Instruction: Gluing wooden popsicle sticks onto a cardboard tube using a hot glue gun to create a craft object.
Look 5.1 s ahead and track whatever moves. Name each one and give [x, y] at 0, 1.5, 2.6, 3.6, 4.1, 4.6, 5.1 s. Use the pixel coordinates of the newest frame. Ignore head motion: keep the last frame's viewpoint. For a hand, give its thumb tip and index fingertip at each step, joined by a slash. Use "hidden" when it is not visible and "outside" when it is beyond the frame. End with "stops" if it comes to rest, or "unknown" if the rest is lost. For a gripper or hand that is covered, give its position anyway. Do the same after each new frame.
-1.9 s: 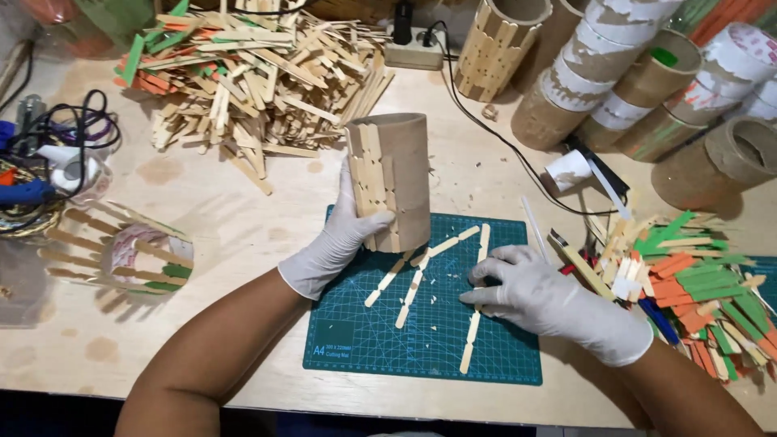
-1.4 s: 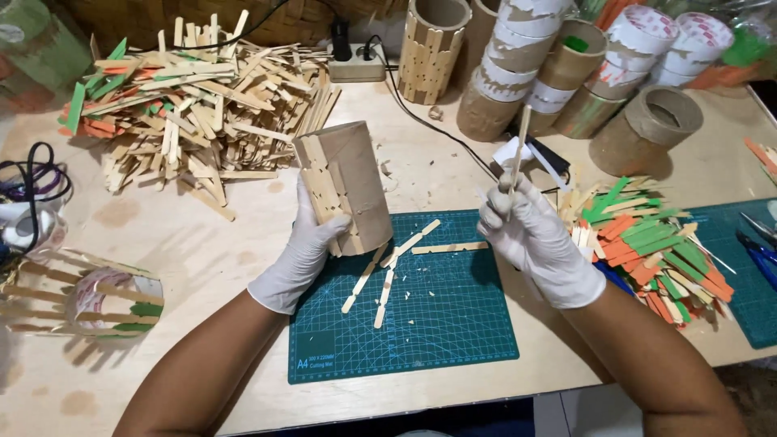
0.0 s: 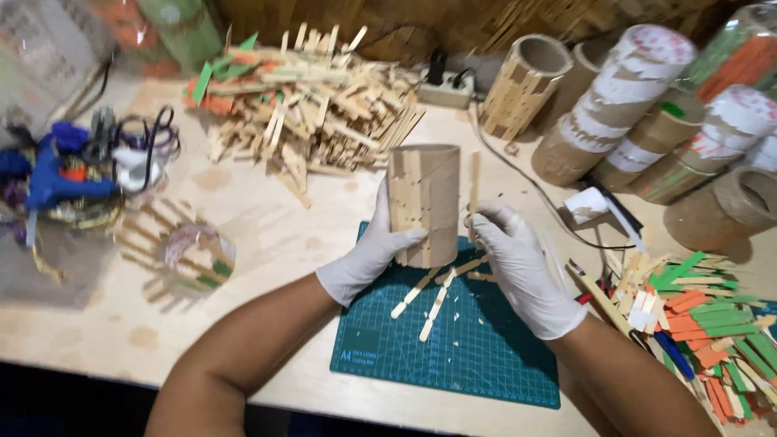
notched wooden popsicle stick: [474, 194] [447, 222] stops
right hand: [470, 213]/[472, 199] [446, 250]/[459, 208] [443, 250]/[451, 206] [443, 251]/[453, 203] [443, 251]/[451, 202] [435, 269]/[445, 199] [436, 276]/[448, 202]

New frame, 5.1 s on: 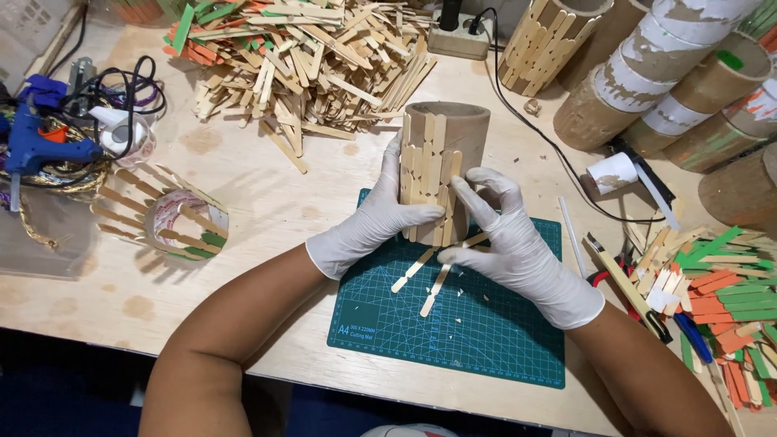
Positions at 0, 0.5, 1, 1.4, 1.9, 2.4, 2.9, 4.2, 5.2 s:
notched wooden popsicle stick: [453, 197] [440, 202] [442, 213] [442, 211] [443, 214] [438, 212] [434, 206] [437, 198] [432, 199]
black hot glue gun: [647, 171] [647, 171] [647, 171] [652, 166] [640, 169] [578, 137] [516, 103] [507, 183] [504, 205]
small white tape roll core: [612, 172] [612, 172] [612, 172] [612, 172] [612, 172] [547, 162] [501, 128] stops
left hand: [446, 219]/[412, 135] [455, 218]/[404, 131] [451, 230]/[420, 136] [451, 228]/[425, 137] [451, 232]/[422, 138] [448, 232]/[419, 142] [442, 226]/[413, 136] [445, 212]/[401, 131] [440, 203]/[395, 123]
right hand: [438, 255]/[452, 175] [464, 228]/[454, 189] [653, 195]/[659, 158] [645, 187]/[641, 164] [612, 188]/[626, 175] [571, 160]/[567, 141] [516, 131]/[517, 103] [498, 218]/[484, 183] [508, 228]/[496, 193]

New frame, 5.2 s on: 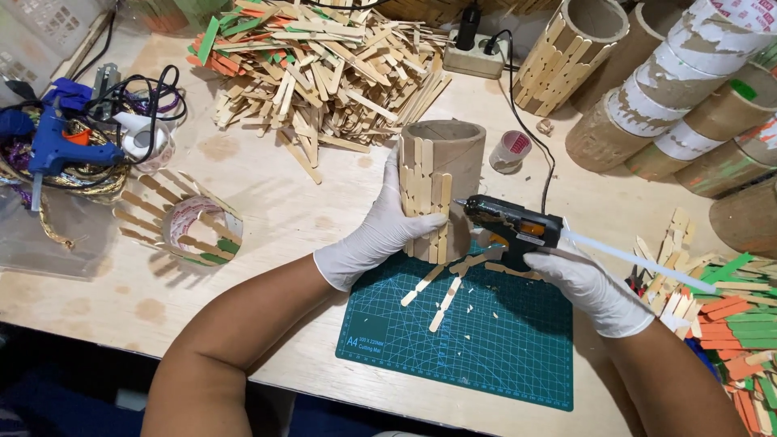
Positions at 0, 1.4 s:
right hand: [517, 246]/[505, 211] [545, 252]/[498, 231]

